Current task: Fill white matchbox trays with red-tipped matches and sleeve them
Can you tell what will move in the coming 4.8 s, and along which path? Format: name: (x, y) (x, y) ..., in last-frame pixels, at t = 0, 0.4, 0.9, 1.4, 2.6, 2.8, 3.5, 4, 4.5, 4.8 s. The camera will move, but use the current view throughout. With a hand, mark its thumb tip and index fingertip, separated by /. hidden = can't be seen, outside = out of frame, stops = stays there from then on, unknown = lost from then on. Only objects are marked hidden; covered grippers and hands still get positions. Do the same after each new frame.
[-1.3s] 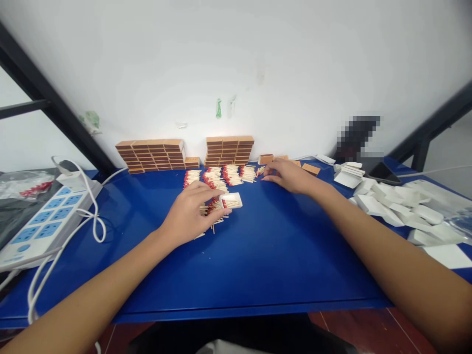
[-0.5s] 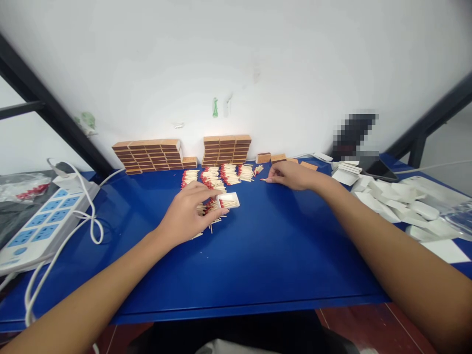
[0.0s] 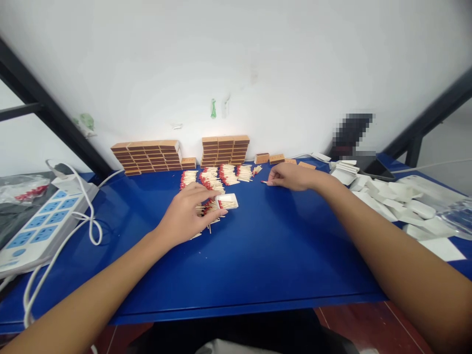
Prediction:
red-tipped match: (265, 183) (256, 175) (242, 182) (231, 195) (226, 198) hidden hidden hidden hidden hidden
red-tipped match: hidden hidden hidden hidden hidden hidden (243, 180) (243, 180) (242, 180) (226, 198)
right hand: (268, 185)/(271, 186) (261, 178)/(263, 181) (245, 184)/(248, 188) (233, 198)/(241, 200) (232, 198)/(233, 200) (239, 185)/(241, 188) (248, 182)/(249, 184) (250, 181)/(252, 184) (246, 182)/(251, 187) (231, 198)/(235, 203)

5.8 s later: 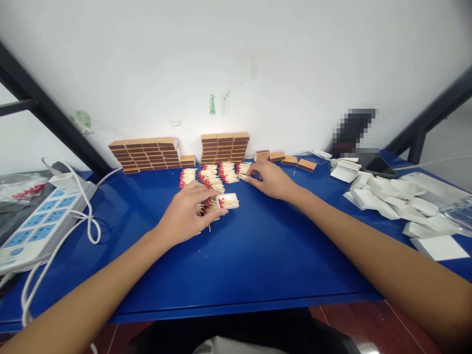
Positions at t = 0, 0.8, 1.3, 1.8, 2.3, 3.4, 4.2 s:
right hand: (246, 178)/(249, 178) (248, 177)/(253, 181) (241, 204)/(242, 208) (240, 208)/(242, 211) (237, 211)/(240, 212) (238, 204)/(238, 208) (232, 204)/(238, 207)

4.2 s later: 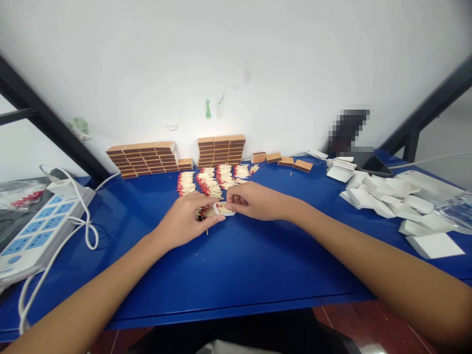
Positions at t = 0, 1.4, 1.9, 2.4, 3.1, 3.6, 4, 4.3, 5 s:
white matchbox tray: (223, 208) (225, 209) (225, 209) (225, 208) (221, 202) (215, 194) (217, 196) (219, 198) (220, 199)
red-tipped match: hidden (237, 186) (239, 184) (239, 186) (238, 188) (232, 185) (226, 194) (224, 197) hidden
left hand: (223, 217)/(222, 204) (223, 217)/(222, 203) (224, 217)/(224, 203) (224, 217)/(223, 203) (220, 211)/(217, 198) (215, 201)/(209, 189) (218, 205)/(213, 192) (220, 208)/(216, 192) (222, 209)/(217, 195)
right hand: (229, 206)/(235, 209) (242, 187)/(240, 183) (244, 185)/(245, 186) (244, 187)/(249, 189) (244, 190)/(247, 192) (235, 185)/(240, 187) (232, 195)/(234, 196) (231, 199)/(233, 201) (231, 200)/(232, 203)

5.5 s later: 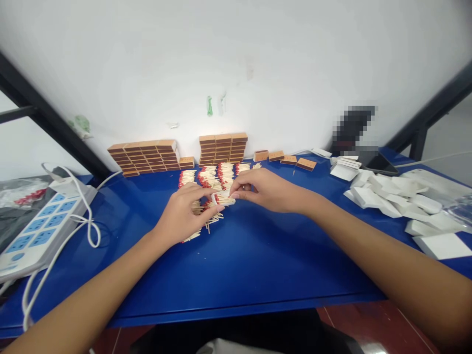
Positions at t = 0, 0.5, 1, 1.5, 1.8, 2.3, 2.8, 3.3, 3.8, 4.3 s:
right hand: (233, 194)/(234, 200) (226, 199)/(223, 201) (224, 195)/(226, 199) (226, 197)/(226, 195) (226, 196)/(227, 196) (225, 192)/(227, 196) (225, 189)/(233, 196) (228, 195)/(229, 196) (227, 196)/(227, 197) (226, 204)/(230, 207)

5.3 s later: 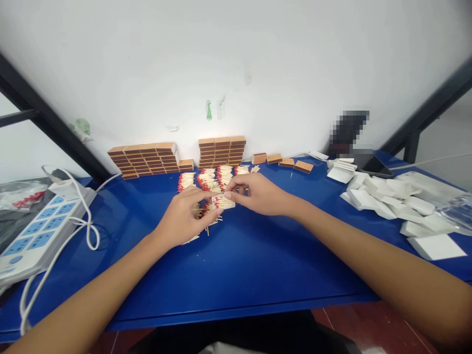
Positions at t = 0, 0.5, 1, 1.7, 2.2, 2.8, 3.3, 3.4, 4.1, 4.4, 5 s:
right hand: (226, 195)/(228, 199) (222, 212)/(225, 198) stops

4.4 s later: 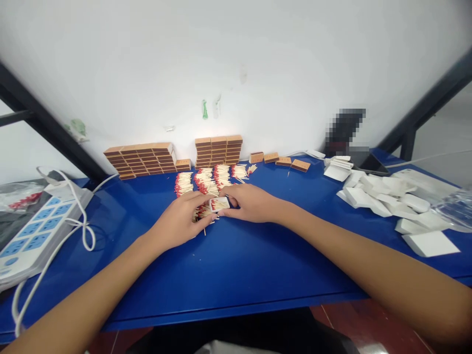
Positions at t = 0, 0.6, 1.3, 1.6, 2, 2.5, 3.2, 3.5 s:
white matchbox tray: (219, 204) (219, 204) (219, 204) (221, 203) (235, 187) (253, 199) stops
right hand: (221, 214)/(224, 205) (220, 214)/(225, 206) (221, 214)/(226, 207) (223, 214)/(227, 204) (234, 198)/(242, 190) (256, 208)/(262, 198) (277, 161)/(281, 153) (275, 161)/(279, 155)

